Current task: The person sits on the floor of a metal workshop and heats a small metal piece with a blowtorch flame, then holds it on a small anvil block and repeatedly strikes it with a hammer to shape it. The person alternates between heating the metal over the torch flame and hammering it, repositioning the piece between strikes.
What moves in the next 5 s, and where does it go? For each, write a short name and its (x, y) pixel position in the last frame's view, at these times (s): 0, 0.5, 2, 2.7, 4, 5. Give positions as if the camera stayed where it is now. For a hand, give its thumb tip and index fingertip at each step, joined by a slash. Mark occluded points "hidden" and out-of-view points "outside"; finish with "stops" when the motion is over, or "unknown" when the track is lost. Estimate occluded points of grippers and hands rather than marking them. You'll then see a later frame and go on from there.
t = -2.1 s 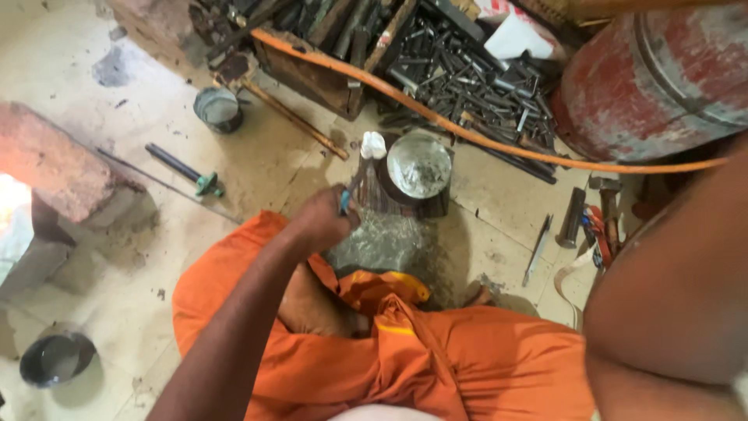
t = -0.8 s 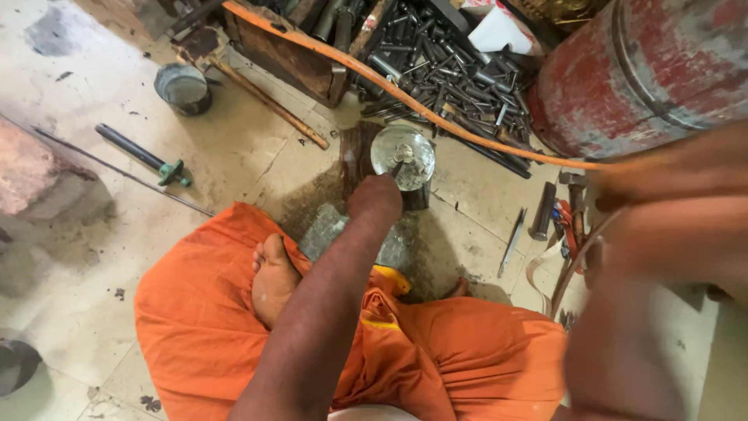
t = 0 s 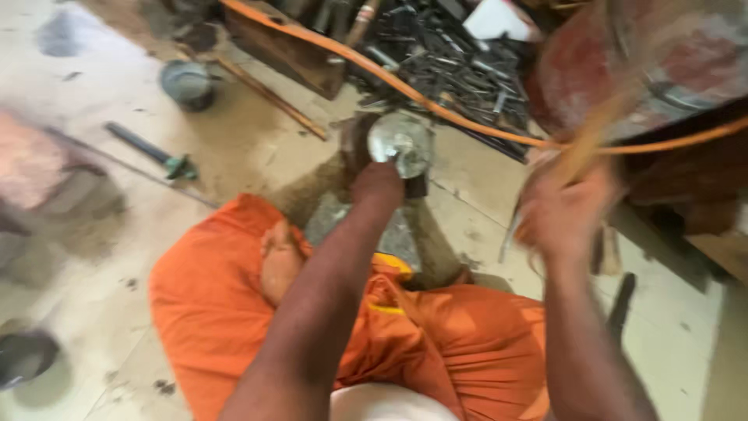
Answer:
wooden-handled hammer: (608, 115) (521, 113) (628, 116) (656, 165) (449, 154) (456, 169)
left hand: (390, 164)/(388, 175) (391, 180)/(387, 180) (388, 179)/(382, 181) (379, 190)/(375, 186) (381, 195)/(375, 182) (379, 183)/(376, 178)
right hand: (549, 185)/(554, 171) (509, 198)/(510, 184) (552, 177)/(561, 161) (636, 152)/(663, 126) (445, 213)/(448, 208) (437, 208)/(442, 204)

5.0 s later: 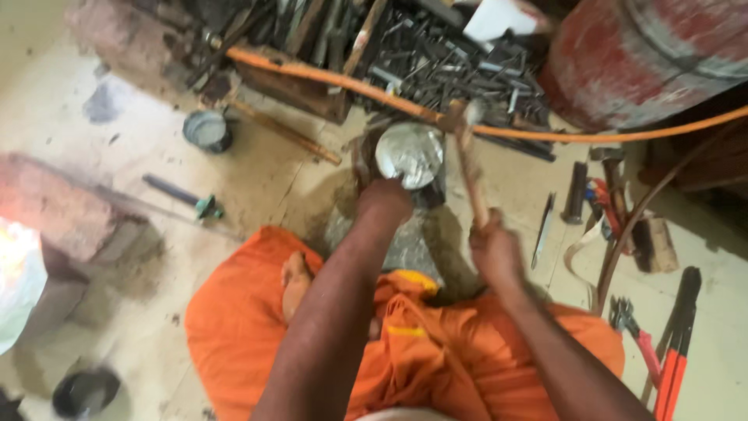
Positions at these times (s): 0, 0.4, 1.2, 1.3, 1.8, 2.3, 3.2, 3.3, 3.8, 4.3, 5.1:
wooden-handled hammer: (471, 178) (574, 123) (499, 129) (692, 115) (599, 116) (578, 108) (453, 197) (477, 176) (479, 167) (471, 190) (725, 121)
left hand: (397, 199)/(394, 194) (393, 203)/(390, 201) (396, 203)/(393, 199) (394, 198)/(392, 197) (394, 204)/(394, 209) (400, 200)/(398, 208) (397, 211)/(402, 221) (397, 208)/(397, 216) stops
right hand: (456, 220)/(461, 215) (504, 192)/(511, 179) (512, 215)/(518, 194) (602, 172)/(616, 147) (563, 181)/(569, 162) (561, 195)/(562, 176) (466, 234)/(475, 222) (478, 232)/(485, 228) (478, 223)/(479, 214) (472, 229)/(481, 224) (638, 156)/(648, 150)

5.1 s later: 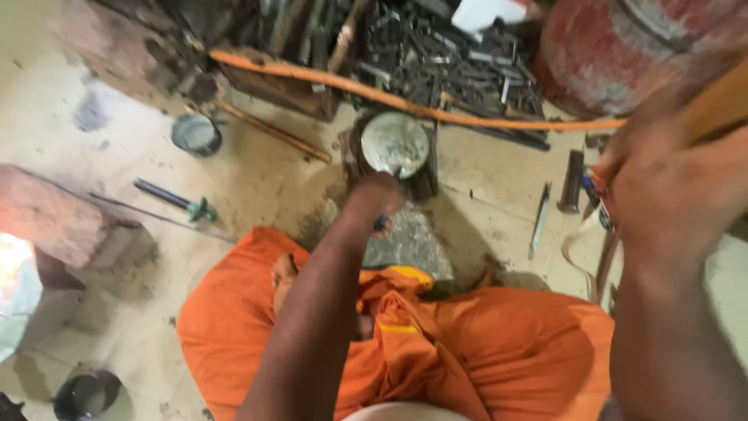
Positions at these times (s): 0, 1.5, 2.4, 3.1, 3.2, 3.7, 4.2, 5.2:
wooden-handled hammer: (713, 105) (484, 145) (643, 128) (449, 179) (484, 144) (459, 175) (519, 192) (464, 210)
blue-handled pliers: (393, 178) (395, 182) (393, 181) (391, 179) (391, 179) (388, 182) (386, 198) (370, 193)
left hand: (390, 203)/(393, 209) (396, 200)/(398, 210) (394, 209)/(395, 213) (396, 208)/(394, 211) (399, 207)/(395, 214) (388, 204)/(392, 213) (385, 215)/(383, 225) (367, 215)/(364, 223)
right hand: (626, 144)/(637, 138) (495, 218)/(508, 207) (527, 156)/(544, 151) (463, 222)/(476, 211) (495, 213)/(507, 201) (475, 222)/(481, 219) (490, 208)/(503, 194) (449, 226)/(456, 239)

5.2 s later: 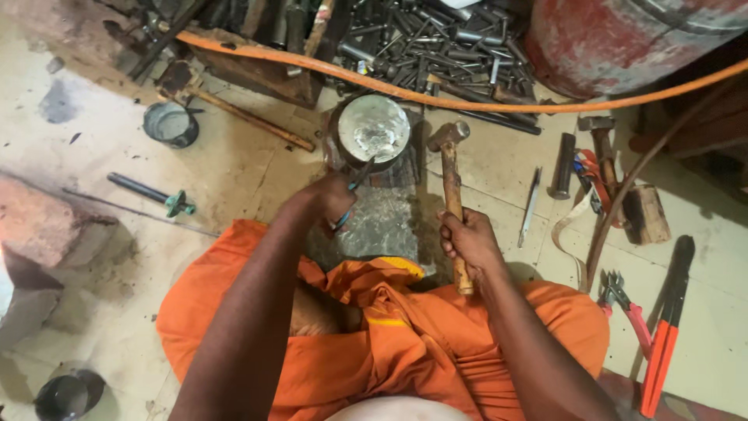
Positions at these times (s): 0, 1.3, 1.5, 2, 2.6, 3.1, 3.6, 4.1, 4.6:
wooden-handled hammer: (452, 196) (426, 186) (425, 185) (423, 187) (434, 160) (426, 173) (510, 101) (590, 102) (666, 99)
blue-handled pliers: (356, 181) (359, 177) (356, 175) (359, 172) (377, 165) (384, 159) (384, 163) stops
small silvery metal piece: (379, 149) (384, 151) (385, 151) (384, 151) (388, 141) stops
left hand: (353, 204)/(351, 212) (353, 192)/(352, 194) (350, 190)/(351, 192) (366, 195)/(345, 203) (374, 182)/(376, 183) (380, 178)/(382, 181) (383, 183)/(385, 185) stops
right hand: (438, 213)/(444, 226) (423, 203)/(419, 217) (422, 205)/(420, 218) (416, 206)/(417, 218) (431, 190)/(429, 176) (430, 203)/(424, 186) (460, 151)/(457, 125) (488, 132)/(488, 99) (543, 107)/(560, 74)

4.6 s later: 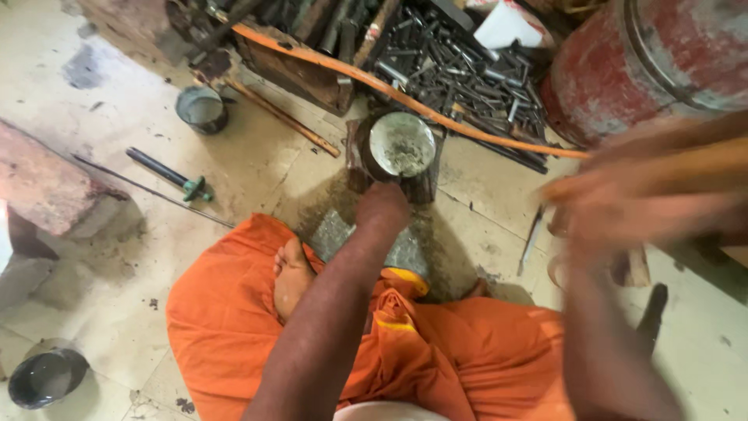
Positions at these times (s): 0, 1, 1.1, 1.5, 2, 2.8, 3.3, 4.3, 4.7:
wooden-handled hammer: (695, 164) (662, 156) (705, 147) (682, 150) (710, 139) (448, 175) (433, 197) (625, 153) (714, 136)
blue-handled pliers: (396, 181) (392, 178) (393, 177) (390, 178) (392, 177) (389, 175) (390, 171) (386, 174) (382, 173)
left hand: (397, 202)/(393, 200) (391, 197)/(389, 197) (391, 198)/(388, 197) (391, 197)/(389, 197) (390, 200)/(387, 194) (384, 194)/(380, 192) (392, 187)/(385, 187) (384, 187)/(377, 188) (380, 186)/(375, 189)
right hand: (581, 152)/(604, 127) (575, 170)/(629, 136) (546, 175)/(597, 145) (588, 148)/(622, 135) (602, 169)/(607, 146) (454, 198)/(451, 189) (450, 223)/(459, 192) (526, 181)/(559, 157) (614, 148)/(623, 146)

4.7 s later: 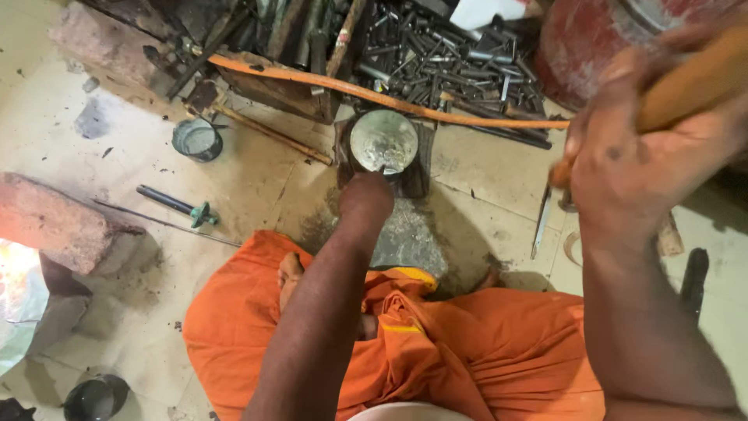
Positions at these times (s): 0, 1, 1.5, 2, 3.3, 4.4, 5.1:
wooden-handled hammer: (695, 88) (459, 225) (585, 176) (648, 139) (429, 211) (424, 203) (424, 202)
blue-handled pliers: (379, 173) (339, 162) (369, 209) (359, 162) (359, 212) (348, 173) (352, 184)
small silvery metal piece: (387, 156) (379, 153) (379, 153) (379, 153) (379, 153) (379, 153) (372, 152)
left hand: (378, 186)/(375, 190) (342, 174)/(342, 177) (379, 215)/(380, 218) (370, 165)/(371, 170) (364, 222)/(359, 217) (347, 186)/(345, 172) (345, 205)/(344, 211)
right hand: (591, 116)/(601, 113) (446, 249)/(454, 246) (519, 210)/(533, 191) (673, 144)/(646, 170) (427, 237)/(434, 251) (422, 219)/(424, 236) (421, 220)/(425, 234)

